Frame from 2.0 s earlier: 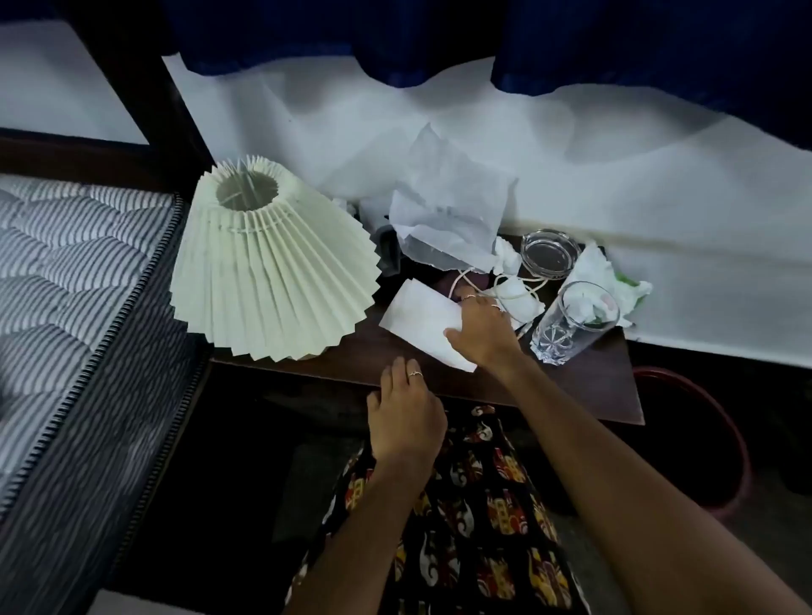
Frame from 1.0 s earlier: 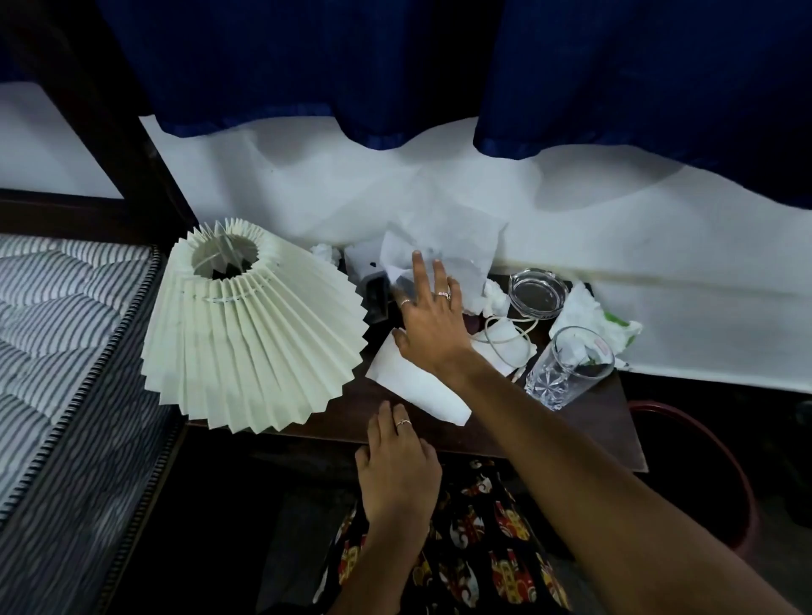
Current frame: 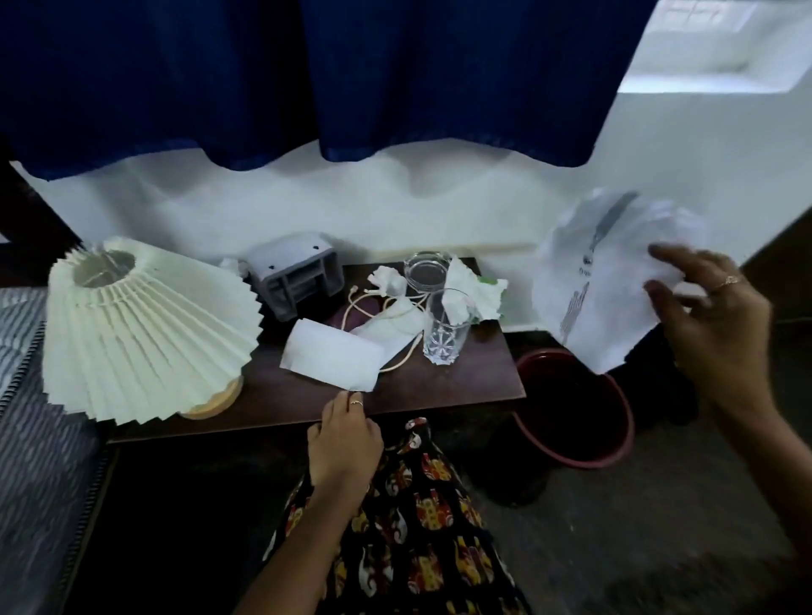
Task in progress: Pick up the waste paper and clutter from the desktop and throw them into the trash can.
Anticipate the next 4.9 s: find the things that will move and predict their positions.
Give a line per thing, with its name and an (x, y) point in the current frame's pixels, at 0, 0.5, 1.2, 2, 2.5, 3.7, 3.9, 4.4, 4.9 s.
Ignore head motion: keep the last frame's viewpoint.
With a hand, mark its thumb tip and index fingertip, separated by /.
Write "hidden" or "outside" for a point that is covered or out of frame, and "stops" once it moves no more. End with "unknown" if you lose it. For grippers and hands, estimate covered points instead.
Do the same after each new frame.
large white paper sheet: (609, 276) (585, 403) (533, 408) stops
white and green wrapper: (475, 292) (475, 292) (474, 290) (590, 382) (552, 424) stops
small white tissue scrap: (382, 276) (382, 276) (382, 276) (382, 276) (382, 276) (383, 273) (394, 251) (571, 311) hidden
left hand: (370, 415)/(359, 389) (379, 409)/(361, 387) (379, 406)/(361, 383) (379, 412)/(360, 385) (378, 408)/(360, 385) (358, 400)/(349, 384) (360, 401)/(350, 384) stops
right hand: (648, 280)/(652, 240) (599, 388)/(586, 369) (485, 289)/(491, 275) (617, 376)/(610, 366) (582, 365)/(585, 361) (395, 263)/(393, 261) (400, 245)/(398, 242) (579, 312)/(577, 307) (563, 351)/(567, 352)

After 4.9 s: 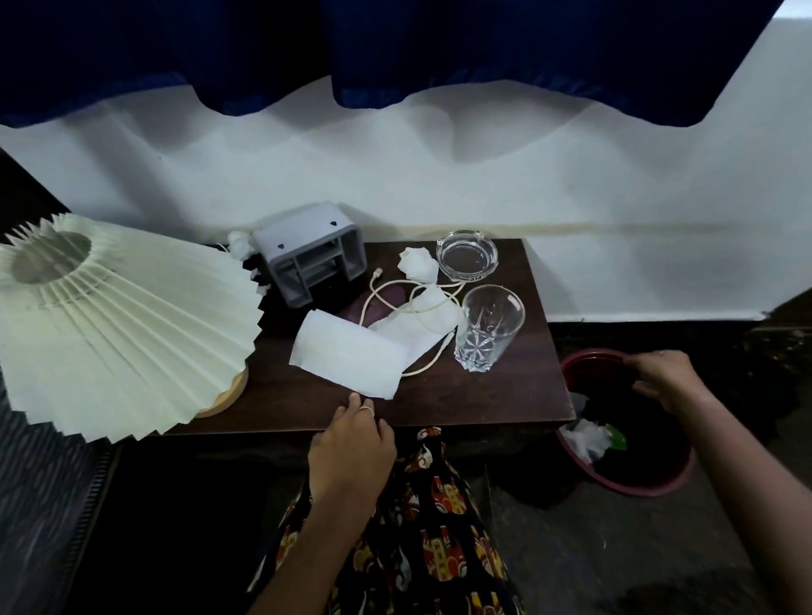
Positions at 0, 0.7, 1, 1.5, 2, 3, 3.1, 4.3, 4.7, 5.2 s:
crumpled white tissue: (417, 265) (417, 265) (413, 270) (413, 226) (654, 291) hidden hidden hidden hidden hidden
twisted white tissue strip: (257, 274) (257, 274) (257, 274) (257, 274) (257, 274) (257, 274) (257, 274) (257, 274) (287, 246) (333, 203)
left hand: (381, 415)/(368, 394) (372, 406)/(368, 391) (370, 405)/(368, 393) (370, 407)/(367, 394) (374, 420)/(366, 396) (331, 410)/(307, 378) (330, 405)/(308, 373) (349, 413)/(322, 405) (346, 408)/(329, 412) (341, 400)/(312, 375)
right hand: (622, 361)/(629, 364) (408, 258)/(409, 241) (418, 268)/(405, 254) (396, 218)/(410, 219) (628, 291)/(631, 269) (354, 189)/(352, 182) (279, 206)/(276, 198) unknown

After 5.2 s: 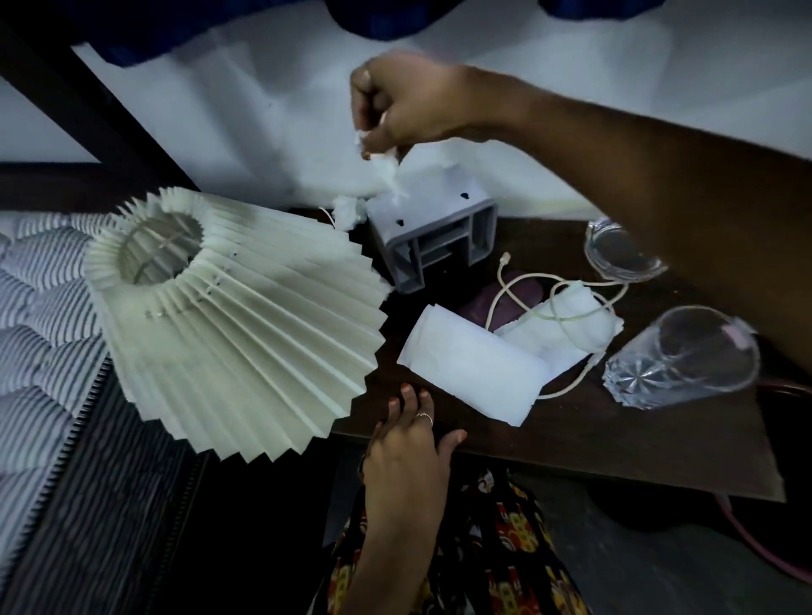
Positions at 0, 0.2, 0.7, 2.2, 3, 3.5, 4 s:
twisted white tissue strip: (491, 179) (540, 148) outside hidden hidden hidden hidden
crumpled white tissue: (383, 288) (383, 288) (383, 288) (383, 288) (617, 239) outside (801, 509)

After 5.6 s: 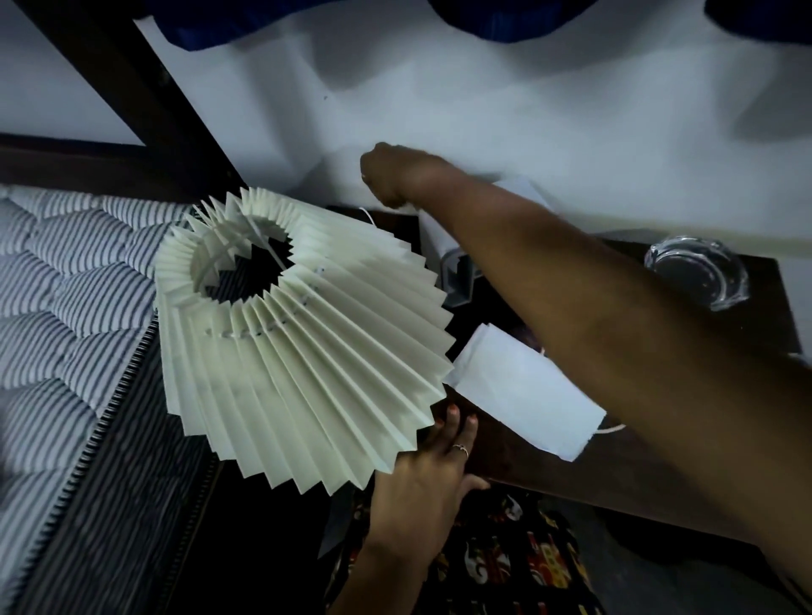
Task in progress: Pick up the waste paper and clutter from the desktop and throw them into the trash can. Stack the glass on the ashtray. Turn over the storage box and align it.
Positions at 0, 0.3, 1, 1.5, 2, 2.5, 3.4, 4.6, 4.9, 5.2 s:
crumpled white tissue ball: hidden (481, 135) outside hidden hidden hidden hidden hidden hidden hidden
clear drinking glass: (748, 412) (748, 412) (748, 412) (748, 412) (749, 412) outside (725, 242) (740, 245) stops
grey storage box: (469, 241) (469, 241) (469, 241) (469, 241) (469, 241) (469, 241) (469, 241) (469, 241) (469, 241) (488, 231)

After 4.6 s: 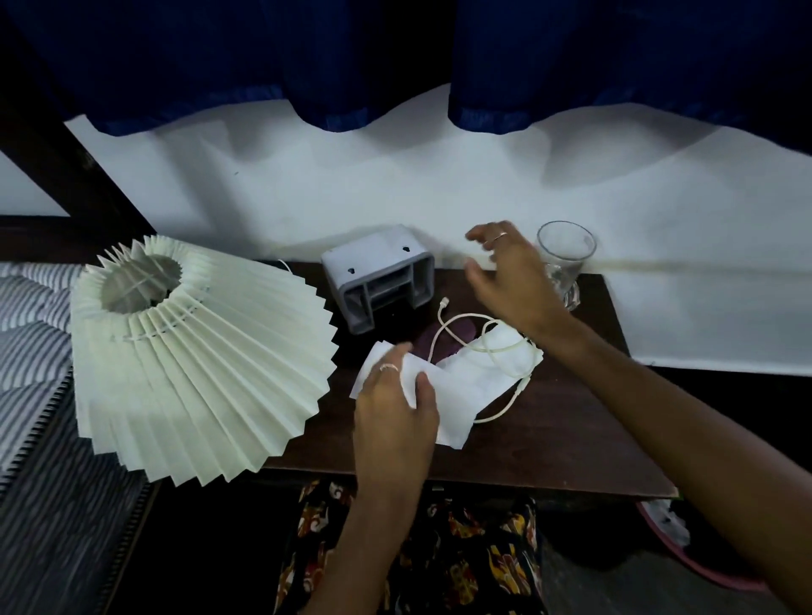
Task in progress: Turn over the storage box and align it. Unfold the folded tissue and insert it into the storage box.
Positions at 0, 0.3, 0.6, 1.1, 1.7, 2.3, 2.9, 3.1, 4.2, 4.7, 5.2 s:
grey storage box: (379, 276) (379, 276) (381, 268) (415, 265) (440, 275) stops
folded white tissue: (425, 393) (425, 393) (425, 393) (425, 393) (425, 393) (425, 393) (413, 409) (409, 409) (469, 479) (474, 469) (468, 454)
left hand: (420, 370)/(407, 335) (390, 323)/(336, 299) (372, 323)/(344, 298) (375, 269)/(376, 258) (390, 245)/(411, 281) (392, 248)/(401, 261) (394, 418)/(379, 388) (376, 432)/(361, 400) (421, 484)/(409, 423) (425, 481)/(425, 458) (428, 472)/(423, 452)
right hand: (467, 259)/(467, 237) (440, 288)/(439, 264) (442, 281)/(430, 273) (462, 256)/(463, 258) (483, 255)/(490, 269) (484, 253)/(486, 273) (441, 404)/(453, 373) (435, 421)/(454, 391) (505, 463)/(495, 402) (510, 478)/(497, 446) (492, 441)/(484, 419)

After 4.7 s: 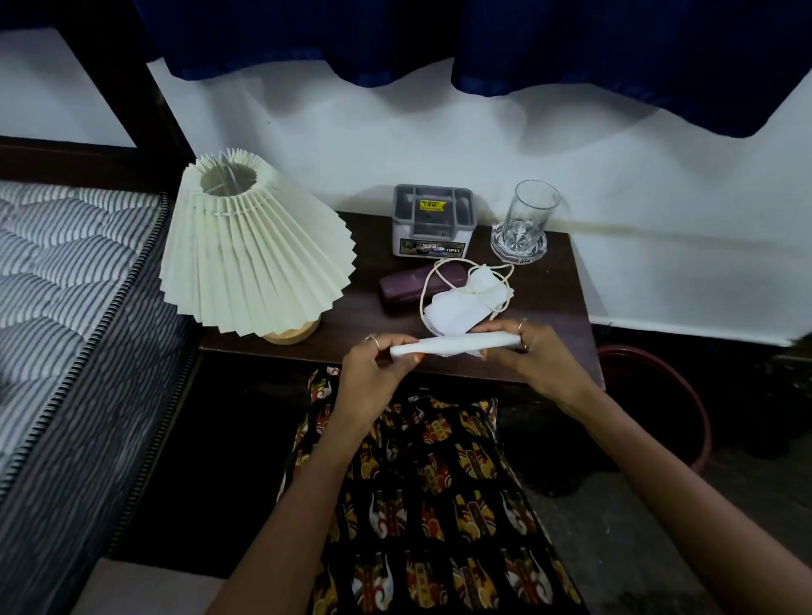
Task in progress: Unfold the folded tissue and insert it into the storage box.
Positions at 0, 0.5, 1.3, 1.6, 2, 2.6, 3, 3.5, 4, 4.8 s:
folded white tissue: (454, 344) (451, 330) (420, 176) (408, 182) (404, 190) stops
folded white tissue: (467, 302) (467, 302) (467, 302) (467, 302) (467, 302) (466, 301) (466, 296) (464, 277) (436, 316) (444, 331)
left hand: (418, 354)/(419, 337) (421, 347)/(418, 336) (391, 326)/(385, 319) (391, 327)/(386, 320) (395, 328)/(388, 319) (409, 336)/(404, 328) (412, 335)/(406, 327) (410, 335)/(406, 325) (421, 324)/(396, 309) (420, 345)/(416, 321)
right hand: (480, 354)/(472, 332) (469, 319)/(464, 304) (434, 159)/(431, 154) (417, 173)/(420, 172) (416, 153)/(426, 168) (475, 324)/(456, 313) (474, 316)/(451, 307) (475, 283)/(469, 280) (469, 309)/(467, 298) (478, 326)/(470, 306)

